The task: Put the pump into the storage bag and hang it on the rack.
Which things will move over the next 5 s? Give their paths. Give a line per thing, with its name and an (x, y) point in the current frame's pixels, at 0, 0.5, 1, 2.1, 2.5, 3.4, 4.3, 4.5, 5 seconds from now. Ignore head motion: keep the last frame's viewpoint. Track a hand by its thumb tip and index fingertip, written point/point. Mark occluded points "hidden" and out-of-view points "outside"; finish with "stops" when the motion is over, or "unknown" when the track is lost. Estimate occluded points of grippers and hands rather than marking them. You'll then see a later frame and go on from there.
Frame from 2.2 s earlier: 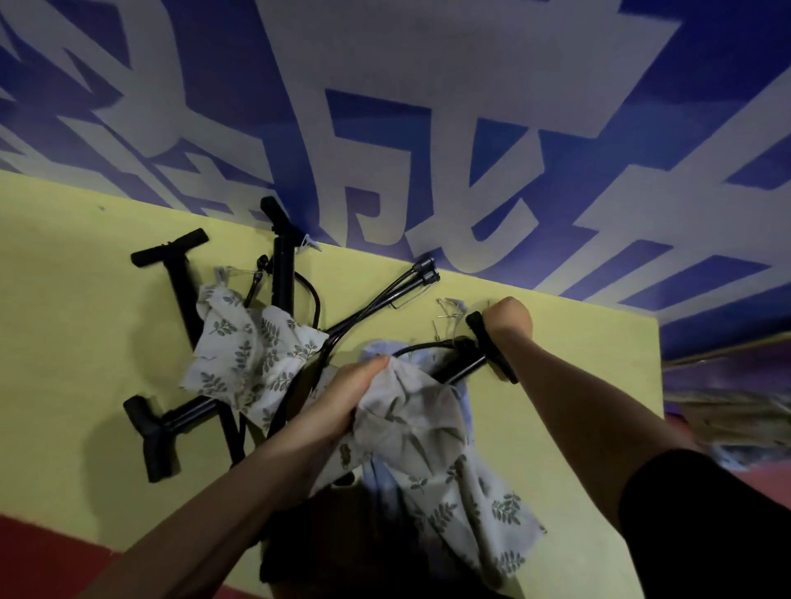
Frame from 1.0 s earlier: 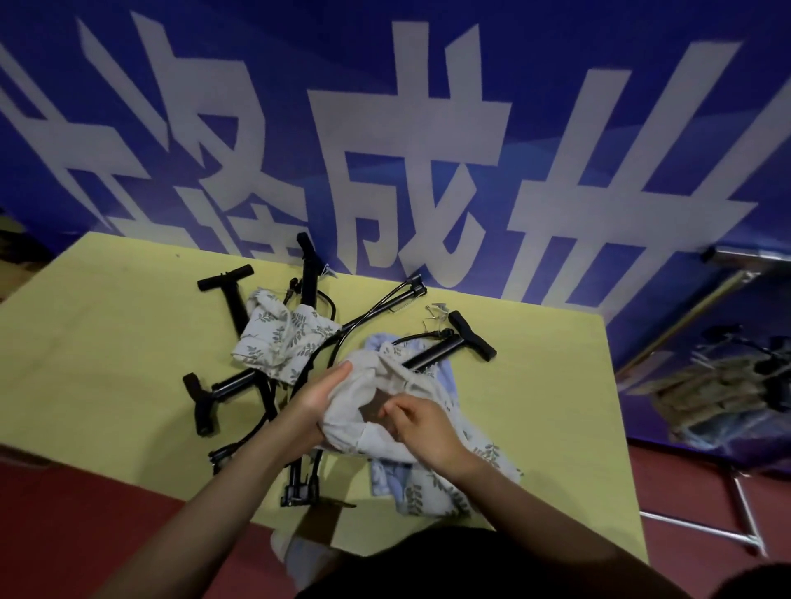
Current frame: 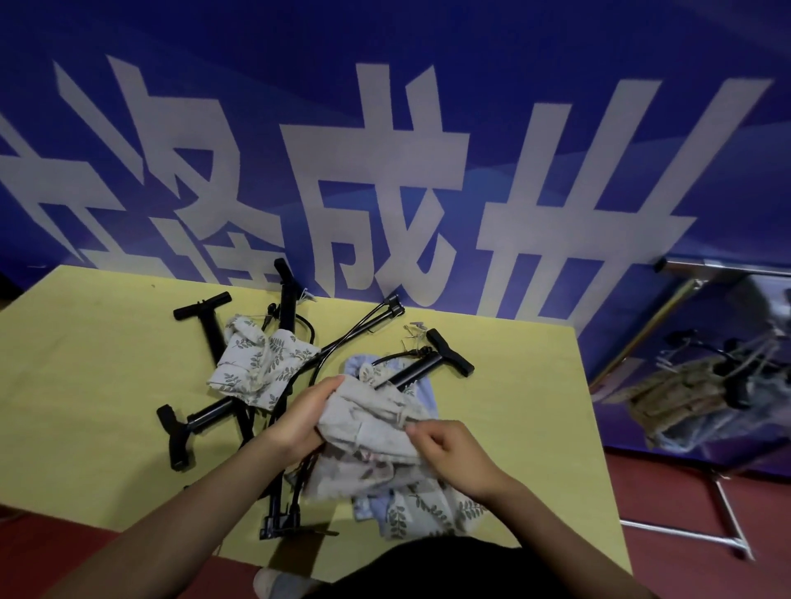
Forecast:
black hand pump with white logo: (285, 326) (285, 326) (285, 326) (294, 362) (298, 347) (356, 308) (392, 369) (396, 379) (394, 364)
cream drawstring bag with small print: (368, 438) (416, 454) (437, 474) stops
white bag with green leaf print: (260, 363) (260, 363) (260, 363) (212, 361) (210, 361) (194, 373) stops
left hand: (345, 378)/(366, 388) (368, 404)/(375, 409) (272, 390)/(272, 392) (189, 375)/(181, 380) (202, 386)/(200, 397) (259, 422)/(246, 443) (223, 377)/(222, 381) (229, 378)/(227, 375) (232, 352)/(246, 364)
right hand: (404, 423)/(432, 451) (441, 401)/(458, 418) (366, 394)/(366, 407) (272, 340)/(283, 345) (278, 312)/(282, 312) (361, 254)/(365, 264) (419, 352)/(412, 365) (426, 361)/(414, 374) (422, 353)/(408, 366)

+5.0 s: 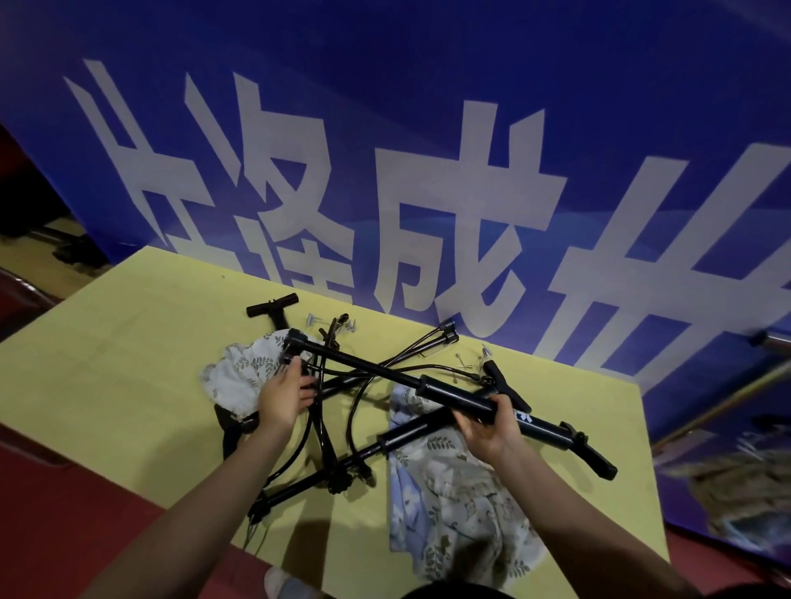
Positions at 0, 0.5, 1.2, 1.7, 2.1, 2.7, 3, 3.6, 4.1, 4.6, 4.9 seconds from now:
black hand pump with white logo: (447, 395) (467, 376) (485, 369) (505, 355) (537, 371) (535, 376) (524, 368) (505, 393) (501, 395) stops
left hand: (297, 358)/(306, 371) (342, 319)/(349, 335) (363, 380)/(359, 385) (363, 343)/(363, 363) (351, 337)/(348, 354) (385, 324)/(392, 335) (424, 353)/(434, 365) (329, 350)/(315, 367) (332, 359)/(331, 368) (378, 371)/(344, 313) (333, 337)/(337, 329)
right hand: (480, 390)/(464, 401) (502, 384)/(482, 388) (527, 379)/(508, 379) (538, 379)/(516, 375) (569, 385)/(547, 387) (542, 367)/(536, 372) (533, 362)/(527, 367) (550, 370)/(512, 377) (563, 374)/(557, 382) (571, 378)/(559, 385) (565, 375)/(556, 383)

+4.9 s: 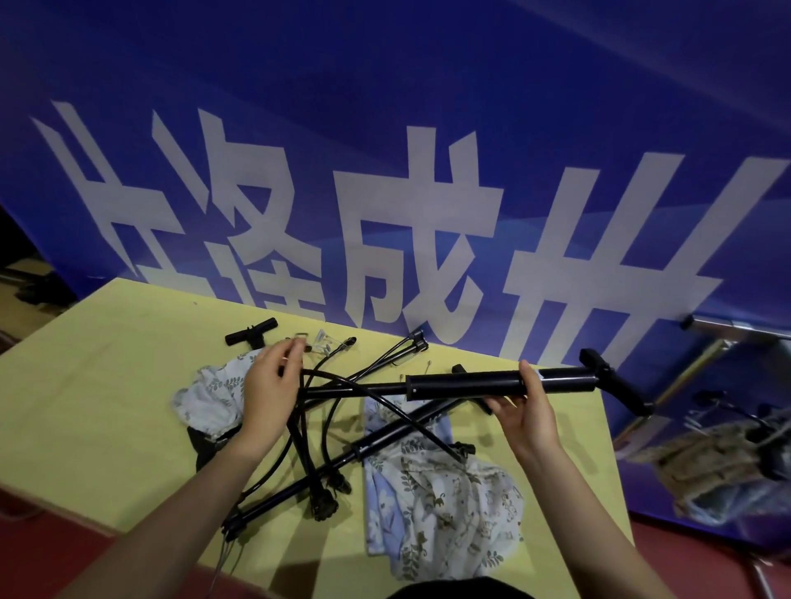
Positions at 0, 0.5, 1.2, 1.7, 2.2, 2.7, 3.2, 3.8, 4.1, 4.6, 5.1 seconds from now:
black hand pump with white logo: (451, 385) (448, 380) (448, 373) (451, 372) (436, 366) (438, 366) (438, 370) (406, 369) (414, 389) (411, 403) (418, 418)
left hand: (299, 344)/(303, 338) (299, 350)/(292, 360) (290, 342)/(293, 346) (314, 346)/(318, 351) (330, 345)/(335, 346) (332, 335)/(315, 322) (402, 368)/(409, 389) (375, 365)/(378, 403) (385, 379)/(390, 410) (397, 424)/(395, 431) (394, 438)/(381, 436)
right hand: (515, 363)/(507, 371) (499, 367)/(487, 366) (497, 368)/(490, 371) (486, 364)/(478, 369) (449, 357)/(437, 360) (454, 352)/(440, 359) (450, 345)/(439, 356) (470, 431)/(453, 458) (460, 411)/(438, 414) (501, 368)/(487, 372) (502, 365)/(497, 369)

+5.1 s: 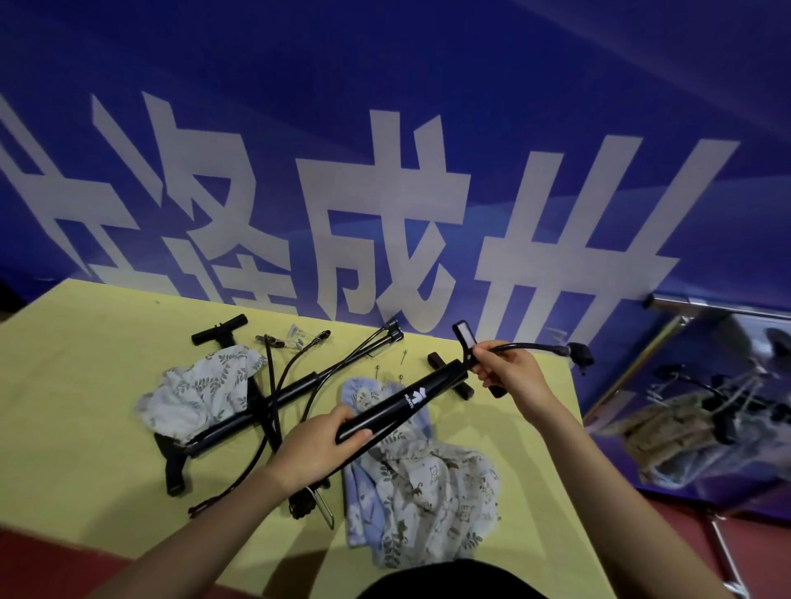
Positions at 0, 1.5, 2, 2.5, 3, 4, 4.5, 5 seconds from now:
black hand pump with white logo: (393, 409) (402, 425) (400, 429) (400, 430) (436, 422) (484, 387) (516, 397) (525, 406)
left hand: (369, 431)/(356, 429) (376, 440)/(377, 431) (375, 443)/(373, 431) (376, 439)/(376, 439) (405, 414)/(407, 440) (402, 375)/(402, 378) (379, 407)/(386, 434) (406, 452)/(402, 456)
right hand: (474, 351)/(470, 356) (491, 362)/(484, 373) (487, 373)/(481, 383) (507, 374)/(494, 380) (470, 384)/(456, 390) (465, 370)/(444, 377) (494, 388)/(491, 394) (493, 405)/(491, 408)

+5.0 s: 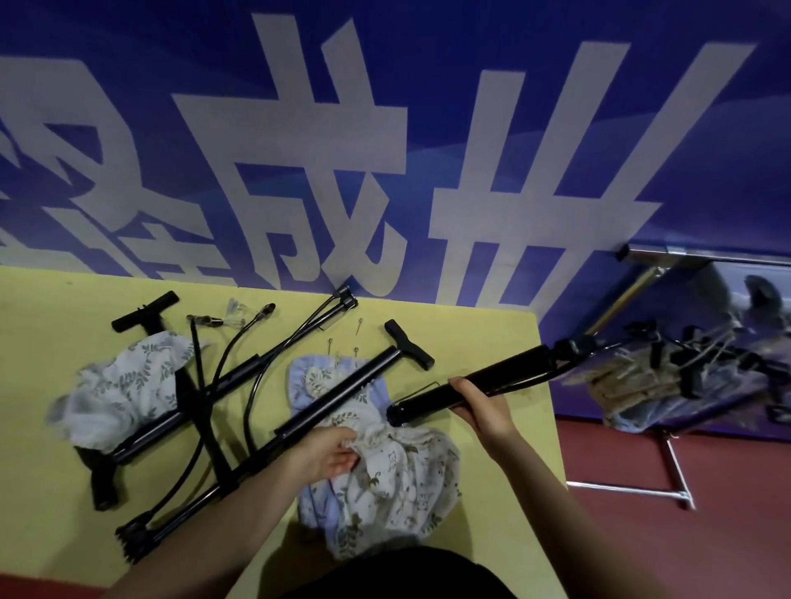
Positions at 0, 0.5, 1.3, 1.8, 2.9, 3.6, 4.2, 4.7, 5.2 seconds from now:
black hand pump with white logo: (484, 383) (474, 381) (447, 395) (359, 410) (315, 457) (272, 415) (309, 416) (302, 395) (303, 379)
cream drawstring bag with small print: (398, 479) (392, 469) (380, 490) (345, 522) (349, 494) (299, 466) (319, 485) (316, 472) (309, 470)
left hand: (359, 438)/(356, 441) (365, 413)/(372, 407) (355, 389)/(376, 393) (322, 354)/(340, 350) (301, 376)/(338, 377) (248, 376)/(277, 344) (316, 379)/(309, 335) (309, 405)/(300, 455) (261, 398)/(268, 402)
right hand: (450, 384)/(448, 386) (448, 385)/(435, 385) (400, 418)/(400, 414) (356, 431)/(342, 414) (374, 420)/(380, 446) (345, 335)/(343, 327) (343, 350)/(353, 338) (339, 331)/(350, 339) (338, 336)/(347, 341)

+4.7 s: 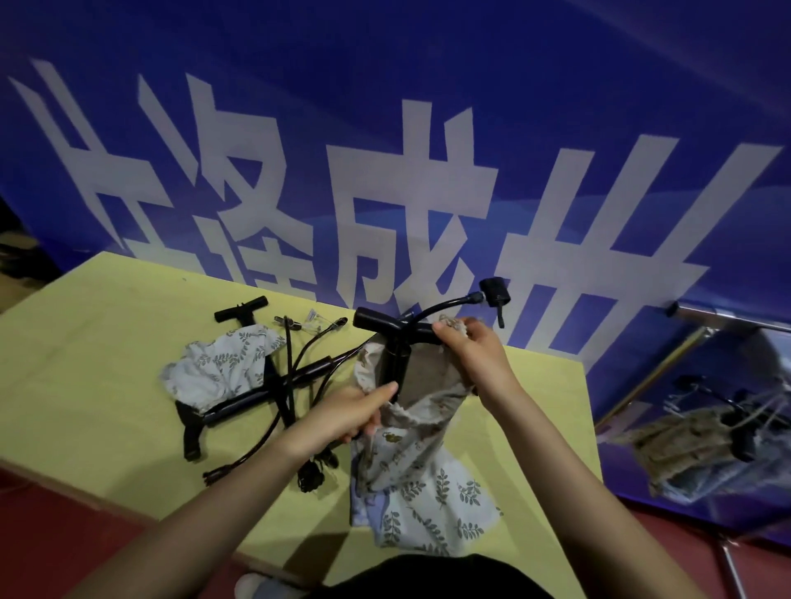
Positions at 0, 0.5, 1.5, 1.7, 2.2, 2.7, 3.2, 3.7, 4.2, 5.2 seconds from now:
black hand pump with white logo: (394, 368) (397, 355) (405, 327) (413, 328) (417, 343) (403, 367) (392, 351) (403, 343) (420, 345) (397, 320)
cream drawstring bag with small print: (405, 422) (403, 417) (402, 378) (405, 374) (402, 392) (411, 416) (408, 408) (420, 402) (421, 398) (397, 385)
left hand: (393, 381)/(381, 422) (361, 365)/(363, 373) (348, 304)/(361, 302) (350, 301)/(368, 307) (363, 312)/(383, 290) (394, 341)/(396, 322) (377, 314)/(371, 298) (390, 311)/(383, 296) (416, 318)/(404, 299) (391, 303)/(399, 292)
right hand: (431, 320)/(437, 330) (430, 324)/(435, 331) (422, 315)/(414, 299) (436, 316)/(425, 301) (444, 333)/(439, 318) (427, 346)/(413, 340) (480, 322)/(472, 323) (496, 304)/(486, 295) (468, 271)/(454, 259) (407, 303)/(418, 295)

